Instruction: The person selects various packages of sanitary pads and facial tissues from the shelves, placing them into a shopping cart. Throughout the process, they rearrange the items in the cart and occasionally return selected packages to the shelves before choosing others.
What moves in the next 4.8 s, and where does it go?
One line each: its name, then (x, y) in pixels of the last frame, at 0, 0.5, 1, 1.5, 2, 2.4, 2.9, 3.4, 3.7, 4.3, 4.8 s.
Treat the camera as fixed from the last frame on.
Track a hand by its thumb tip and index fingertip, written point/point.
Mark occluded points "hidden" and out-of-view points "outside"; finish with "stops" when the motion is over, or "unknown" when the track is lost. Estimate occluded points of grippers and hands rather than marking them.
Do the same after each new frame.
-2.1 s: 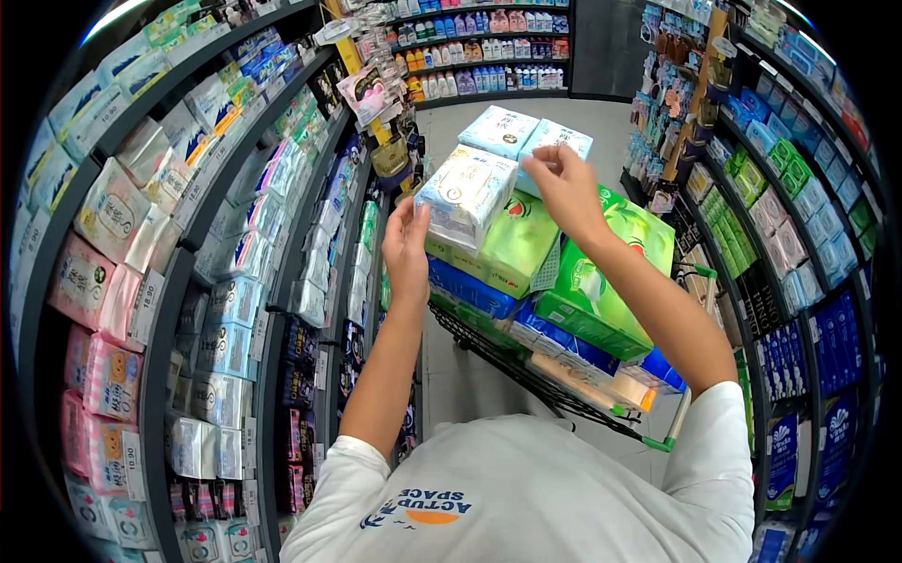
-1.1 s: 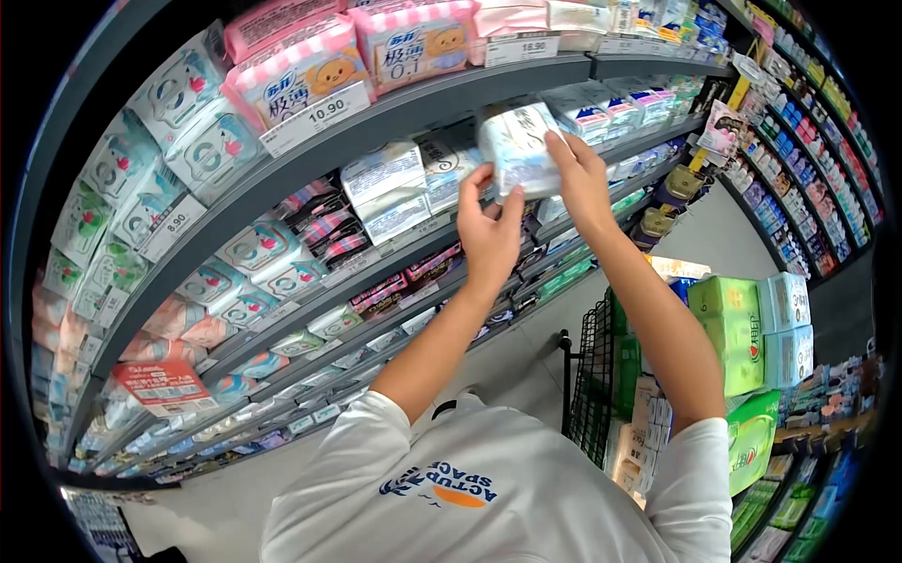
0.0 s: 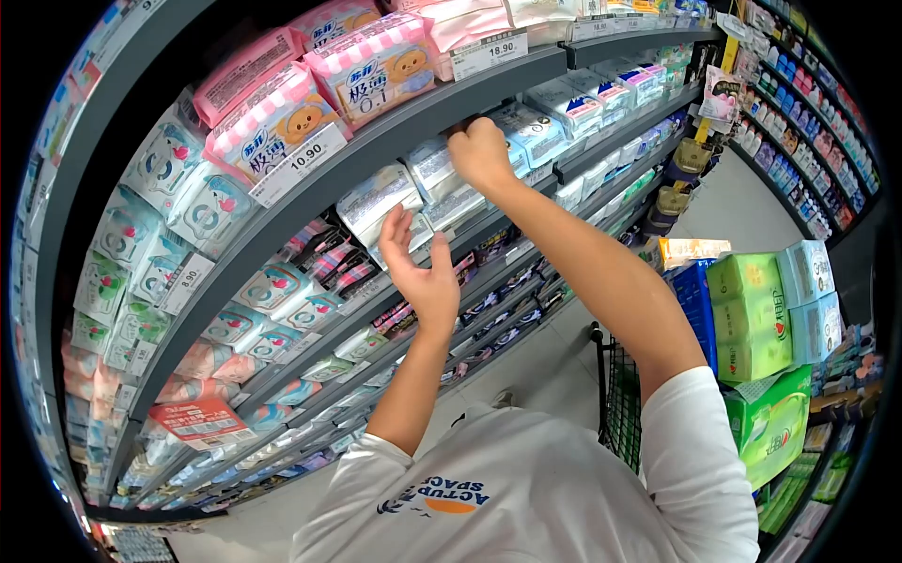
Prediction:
light blue sanitary pad pack: (816, 328) (816, 328) (816, 328) (816, 328) (818, 324) (827, 341) (842, 280) (598, 142) (513, 130) (494, 130) (494, 130)
left hand: (439, 230)/(397, 205) (418, 237)/(376, 215) (430, 240)/(401, 216) (635, 221)/(640, 197) (811, 351)/(802, 310) (824, 380)/(820, 328) (826, 290)/(814, 271) (598, 167)/(576, 168) (520, 167)/(491, 156) (547, 201)/(537, 181) (755, 244)/(756, 215)
right hand: (452, 128)/(457, 139) (450, 117)/(456, 121) (443, 133)/(448, 139) (654, 230)/(661, 210) (849, 337)/(841, 345) (844, 356)/(844, 359) unknown

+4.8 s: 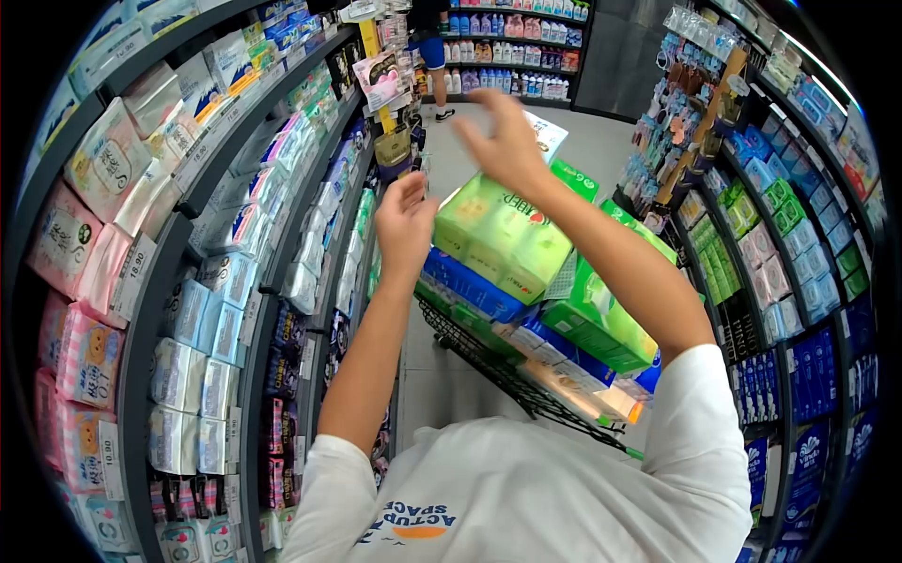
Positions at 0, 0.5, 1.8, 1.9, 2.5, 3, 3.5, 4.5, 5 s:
light blue sanitary pad pack: (544, 138) (521, 140) (207, 256) (207, 257) (208, 258) hidden hidden hidden hidden
green tissue multipack: (609, 298) (609, 298) (609, 298) (609, 298) (609, 298) (609, 298) (609, 298) (583, 272) (599, 281)
green tissue multipack: (510, 229) (510, 229) (510, 229) (510, 229) (510, 229) (510, 229) (510, 229) (502, 206) (532, 209)
shopping cart: (514, 349) (514, 349) (514, 349) (514, 349) (514, 349) (514, 349) (514, 349) (545, 331) (572, 331)
left hand: (434, 194)/(419, 170) (511, 162)/(484, 135) (252, 293)/(196, 275) (251, 293)/(197, 274) (224, 300)/(206, 285) (302, 221)/(301, 197) (687, 374)/(708, 354) (654, 461)/(638, 445) (640, 469)/(615, 467)
right hand: (454, 120)/(474, 92) (529, 128)/(530, 153) (198, 229)/(207, 229) (196, 235)/(205, 235) (199, 242)/(216, 229) (269, 232)/(276, 199) (707, 263)/(710, 261) (680, 335)/(676, 333) (668, 361)/(666, 365)

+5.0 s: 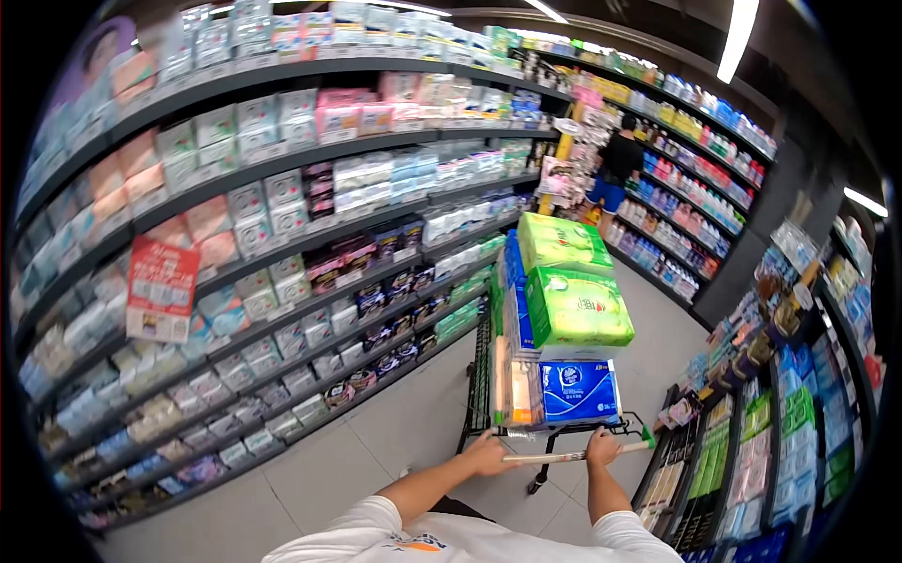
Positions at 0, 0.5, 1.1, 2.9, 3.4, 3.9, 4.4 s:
green tissue multipack: (579, 308) (530, 324) (476, 388) outside hidden hidden hidden
green tissue multipack: (564, 243) (537, 249) (479, 286) outside hidden hidden hidden
shopping cart: (550, 359) (503, 369) (455, 440) outside outside outside hidden
left hand: (518, 461)/(501, 455) (454, 458)/(436, 459) (431, 559)/outside unknown
right hand: (602, 423)/(599, 434) (572, 475)/(578, 479) (582, 534)/(586, 538) outside outside outside unknown

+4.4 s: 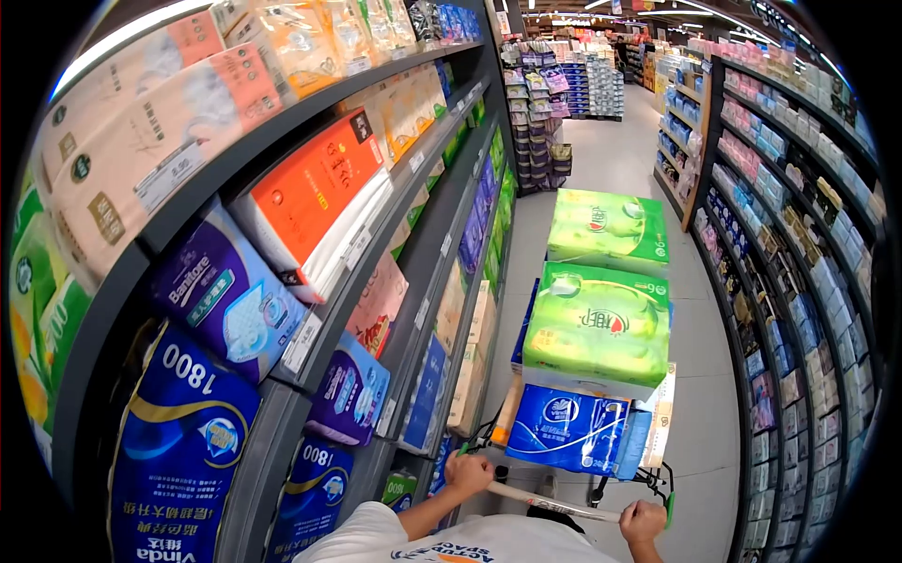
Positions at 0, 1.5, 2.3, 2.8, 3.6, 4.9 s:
green tissue multipack: (598, 328) (590, 206) (608, 199) (619, 184) (641, 173) (677, 165)
green tissue multipack: (609, 228) (588, 145) hidden hidden hidden (687, 133)
shopping cart: (584, 401) (584, 253) (589, 232) (605, 213) (618, 191) (644, 167)
left hand: (489, 461)/(485, 464) (515, 297)/(512, 302) (531, 253)/(528, 256) (544, 224)/(539, 225) (574, 183)/(568, 183) (616, 159)/(616, 162)
right hand: (634, 502)/(637, 511) (623, 343)/(630, 361) (619, 294)/(621, 306) (615, 261)/(619, 275) (602, 225)/(598, 241) (606, 183)/(601, 190)

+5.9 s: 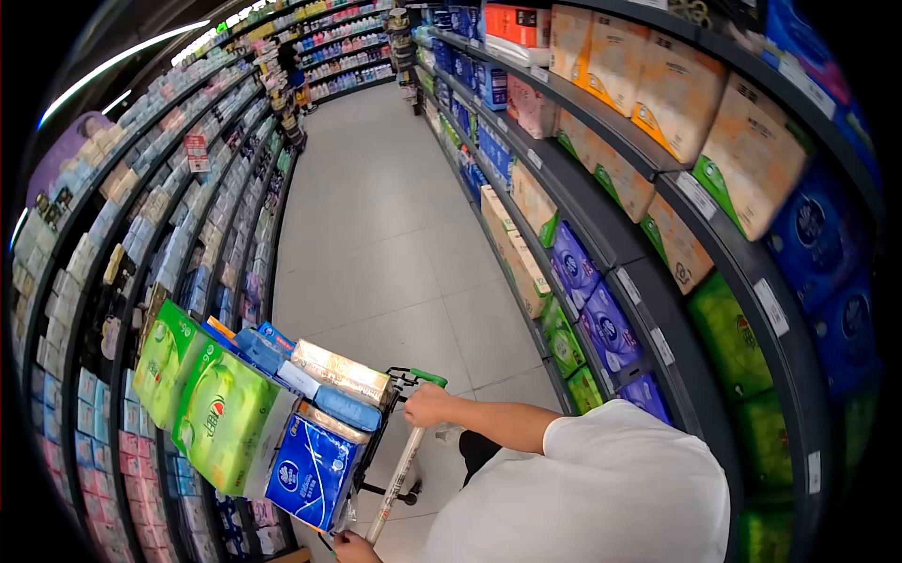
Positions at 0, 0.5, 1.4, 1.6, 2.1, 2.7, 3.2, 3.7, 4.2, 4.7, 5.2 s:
green tissue multipack: (225, 419) (239, 436) (362, 501) (383, 515) (413, 525) outside hidden hidden hidden hidden hidden
green tissue multipack: (169, 362) (179, 357) (277, 387) (296, 382) (322, 369) (362, 352) stops
shopping cart: (296, 436) (317, 458) (416, 524) (437, 521) (461, 522) (481, 514) stops
left hand: (343, 530)/(343, 533) (348, 560)/(347, 561) outside outside outside outside unknown
right hand: (408, 411)/(420, 410) (446, 467)/(457, 467) (572, 540)/(580, 542) (592, 547)/(600, 550) (601, 558)/(606, 560) outside/(530, 537) unknown

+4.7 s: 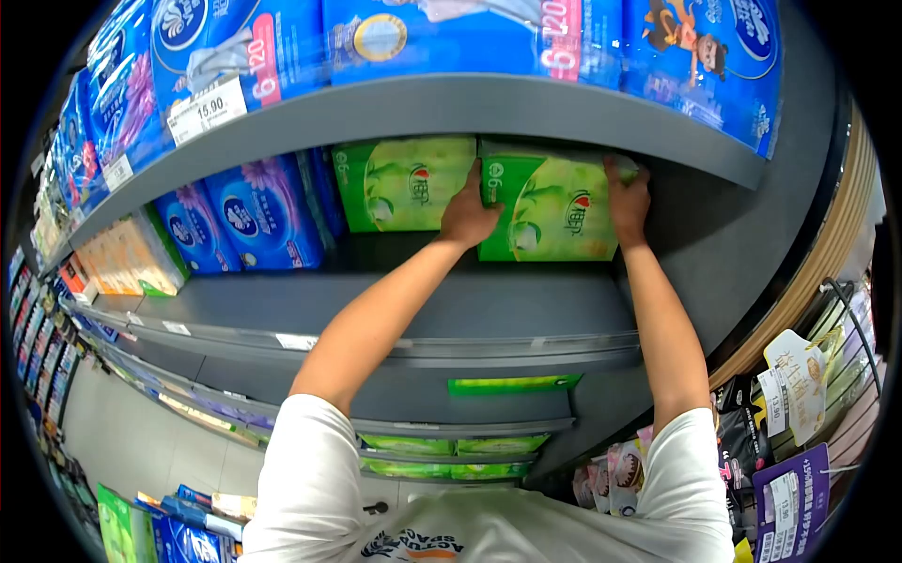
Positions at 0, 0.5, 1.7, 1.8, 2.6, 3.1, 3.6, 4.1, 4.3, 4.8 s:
green tissue multipack: (550, 205) hidden hidden hidden hidden (532, 216) (532, 216) (532, 216) (532, 216) hidden
green tissue multipack: (124, 525) (124, 525) (128, 536) (129, 541) (85, 406) (298, 268) (382, 212) (385, 206) (363, 216) (196, 368)
left hand: (496, 202)/(474, 155) (317, 299)/(310, 280) unknown
right hand: (608, 163)/(631, 164) (257, 246)/(260, 232) (120, 505)/(130, 500) (118, 511)/(127, 506) (97, 288)/(96, 306) (447, 140)/(419, 153) (442, 203)/(487, 168) (424, 278)/(434, 239) (387, 290)/(402, 261) (197, 420)/(181, 409)

